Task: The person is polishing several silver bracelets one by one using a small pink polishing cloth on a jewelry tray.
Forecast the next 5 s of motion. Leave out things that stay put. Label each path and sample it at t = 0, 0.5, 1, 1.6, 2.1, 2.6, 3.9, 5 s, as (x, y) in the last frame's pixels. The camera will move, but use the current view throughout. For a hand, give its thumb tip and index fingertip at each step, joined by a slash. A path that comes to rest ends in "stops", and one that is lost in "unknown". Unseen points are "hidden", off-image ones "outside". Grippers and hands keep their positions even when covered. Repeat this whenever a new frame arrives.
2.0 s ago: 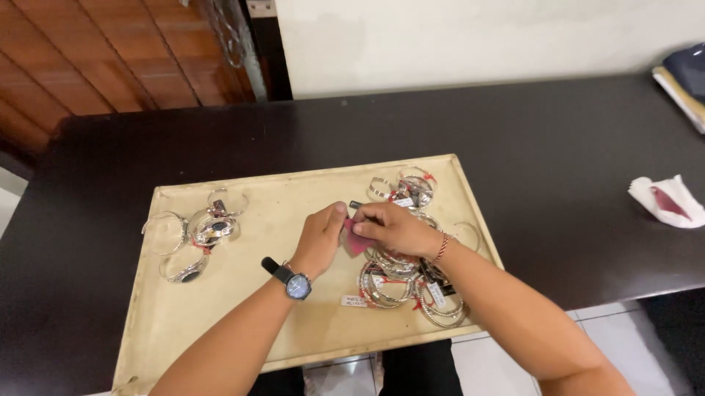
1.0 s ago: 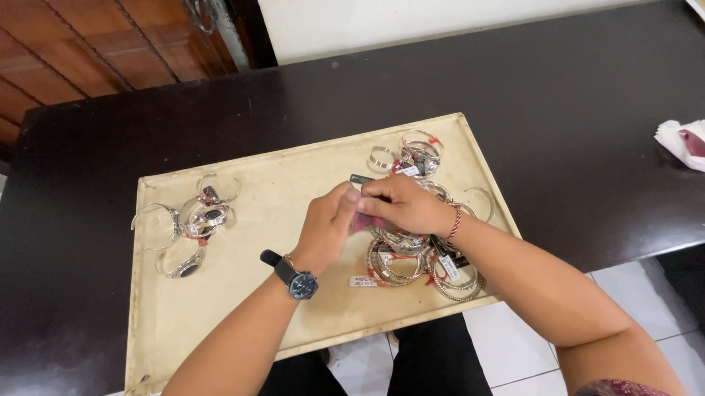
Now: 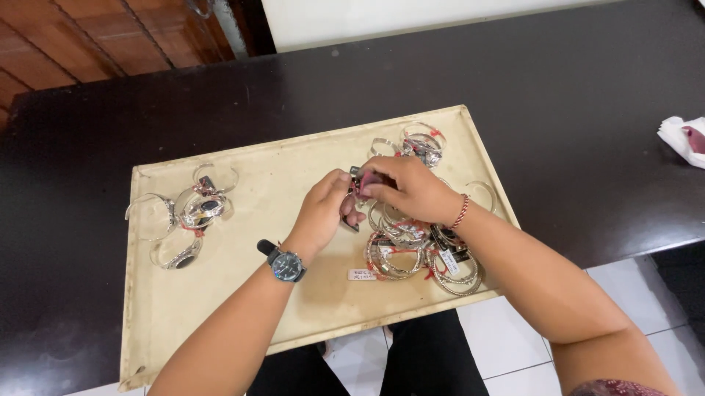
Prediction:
small pink polishing cloth: (368, 183) (360, 187) (363, 186) (379, 161) (362, 185) (363, 188) (361, 187) (355, 182)
left hand: (345, 176)/(354, 196) (343, 177)/(351, 195) (340, 173)/(347, 190) (332, 165)/(341, 183) (347, 173)/(361, 190) (343, 171)/(352, 195) (334, 164)/(352, 177) (339, 168)/(352, 193)
right hand: (364, 187)/(361, 184) (360, 194)/(364, 192) (361, 190)/(364, 187) (375, 165)/(373, 160) (363, 193)/(361, 194) (362, 197)/(363, 191) (360, 191)/(362, 190) (360, 191)/(360, 179)

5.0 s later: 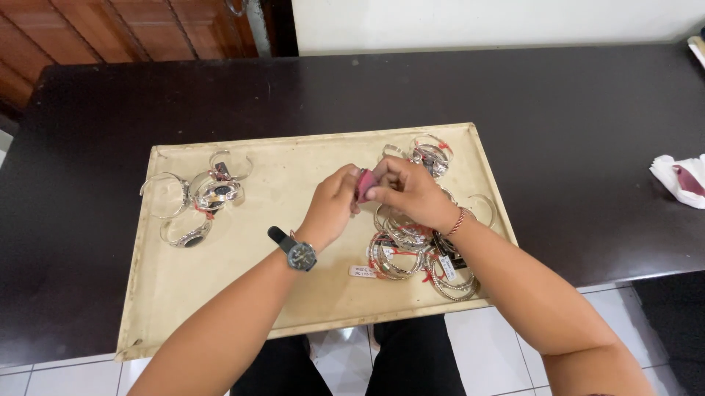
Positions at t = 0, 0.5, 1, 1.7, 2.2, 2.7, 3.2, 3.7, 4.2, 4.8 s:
small pink polishing cloth: (366, 184) (362, 185) (370, 182) (378, 176) (380, 169) (380, 173) (378, 173) (382, 180) (387, 173) (386, 168)
silver cuff bracelet with dark tag: (357, 191) (356, 188) (356, 184) (363, 183) (368, 171) (367, 171) (368, 175) stops
left hand: (352, 169)/(362, 193) (356, 181)/(372, 193) (350, 167)/(358, 184) (352, 166)/(363, 185) (361, 167)/(372, 182) (355, 163)/(365, 179) (364, 167)/(371, 175) (366, 174)/(371, 182) (361, 163)/(371, 175) (363, 163)/(372, 169)
right hand: (369, 192)/(370, 182) (368, 196)/(378, 187) (370, 187)/(369, 184) (380, 183)/(380, 189) (383, 176)/(387, 186) (379, 176)/(379, 184) (385, 177)/(387, 181) (379, 182)/(382, 184) (384, 174)/(386, 174) (380, 172)/(381, 168)

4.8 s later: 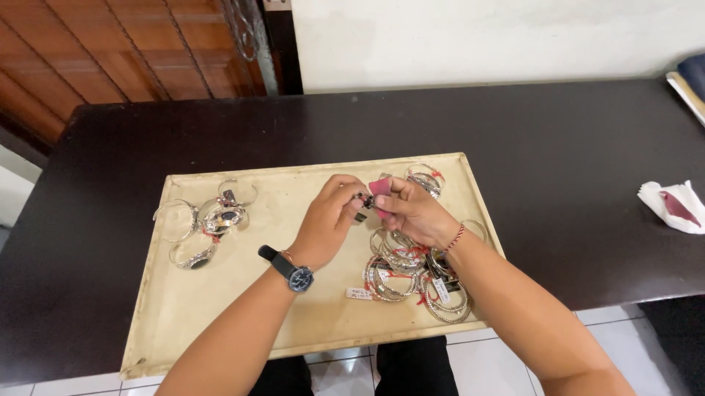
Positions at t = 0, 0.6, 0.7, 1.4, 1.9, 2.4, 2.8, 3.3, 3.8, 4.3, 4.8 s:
small pink polishing cloth: (381, 195) (389, 195) (392, 194) (374, 209) (376, 205) (372, 194) (361, 190) (365, 189) (370, 189) (372, 187) (372, 183)
silver cuff bracelet with dark tag: (368, 201) (371, 197) (372, 196) (363, 207) (364, 209) (358, 204) (348, 200) (351, 198) (356, 202) stops
left hand: (358, 190)/(367, 195) (356, 193)/(365, 193) (359, 195)/(365, 195) (363, 217)/(361, 214) (366, 219)/(361, 210) (366, 213)/(359, 206) (358, 208)/(349, 201) (358, 206)/(355, 199) (364, 211)/(359, 201) (367, 211)/(362, 202) (370, 213)/(366, 206)
right hand: (376, 199)/(376, 195) (383, 197)/(383, 195) (385, 196)/(384, 194) (368, 213)/(369, 203) (372, 207)/(369, 203) (369, 201)/(367, 196) (359, 195)/(357, 191) (362, 196)/(358, 192) (367, 196)/(365, 196) (367, 196)/(369, 195) (372, 191)/(375, 197)

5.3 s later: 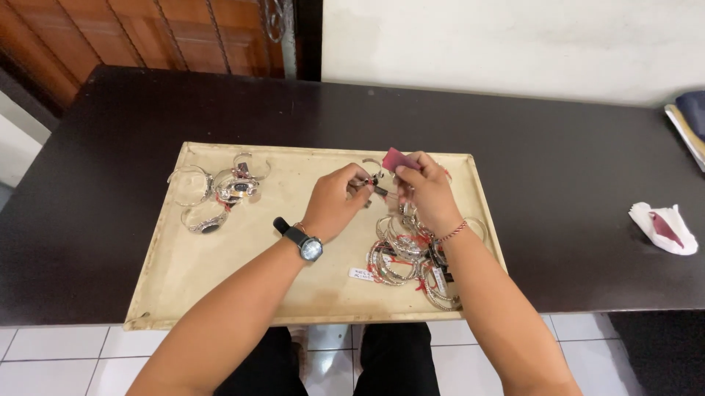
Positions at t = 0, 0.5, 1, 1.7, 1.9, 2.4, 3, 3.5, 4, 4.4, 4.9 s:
small pink polishing cloth: (398, 162) (377, 187) (381, 177) (379, 197) (382, 199) (382, 199) (385, 194) (379, 201) (388, 189) (384, 182) (388, 187)
left hand: (371, 189)/(371, 182) (372, 193)/(373, 187) (382, 198)/(384, 187) (362, 193)/(377, 189) (364, 197)/(378, 193) (361, 193)/(375, 191) (357, 188)/(372, 186) (350, 178)/(367, 169) (364, 170)/(368, 171) (376, 193)/(371, 188) (376, 180)/(373, 179)
right hand: (398, 168)/(401, 166) (379, 182)/(387, 172) (390, 172)/(386, 181) (380, 190)/(381, 183) (379, 188)/(384, 187) (377, 187)/(380, 184) (379, 178)/(380, 187) (372, 190)/(374, 194) (385, 173)/(378, 176) (380, 186)/(381, 162) (379, 182)/(380, 185)

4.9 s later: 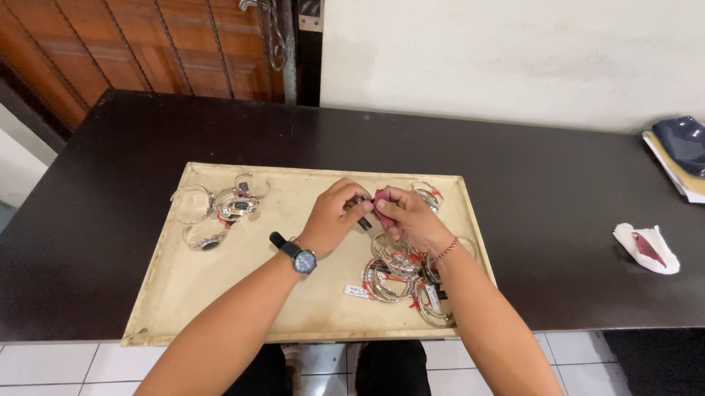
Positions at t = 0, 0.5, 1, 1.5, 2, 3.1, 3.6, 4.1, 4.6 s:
left hand: (372, 200)/(369, 199) (374, 201)/(370, 200) (375, 203)/(374, 198) (375, 207)/(374, 197) (372, 206)/(374, 197) (373, 207)/(372, 199) (375, 216)/(373, 209) (377, 216)/(375, 213) (373, 209)/(372, 208)

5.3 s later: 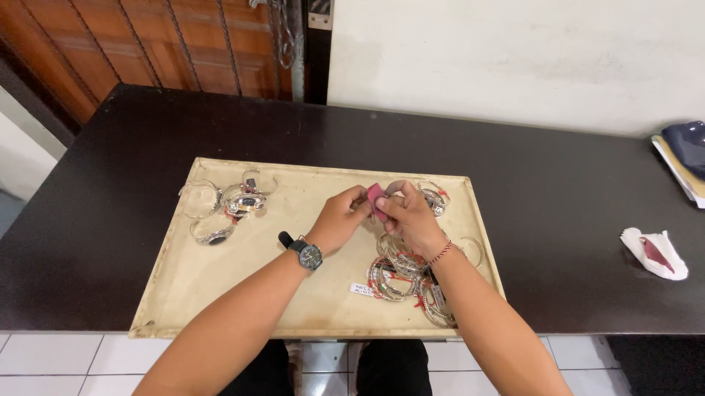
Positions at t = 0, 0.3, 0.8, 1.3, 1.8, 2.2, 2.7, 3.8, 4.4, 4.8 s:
small pink polishing cloth: (377, 200) (378, 192) (380, 191) (382, 189) (384, 189) (385, 187) (388, 185) (391, 186) (380, 193) (387, 185)
silver cuff bracelet with dark tag: (367, 205) (379, 208) (378, 207) (379, 203) (377, 202) (380, 204) (376, 204) (376, 204) (382, 208) (381, 208)
left hand: (374, 203)/(375, 203) (383, 210)/(380, 213) (380, 212)/(377, 210) (377, 211)/(375, 207) (378, 210)/(374, 206) (382, 211)/(379, 206) (377, 204)/(377, 198) (377, 202)/(382, 189) (381, 214)/(382, 202) (377, 209)/(379, 199)

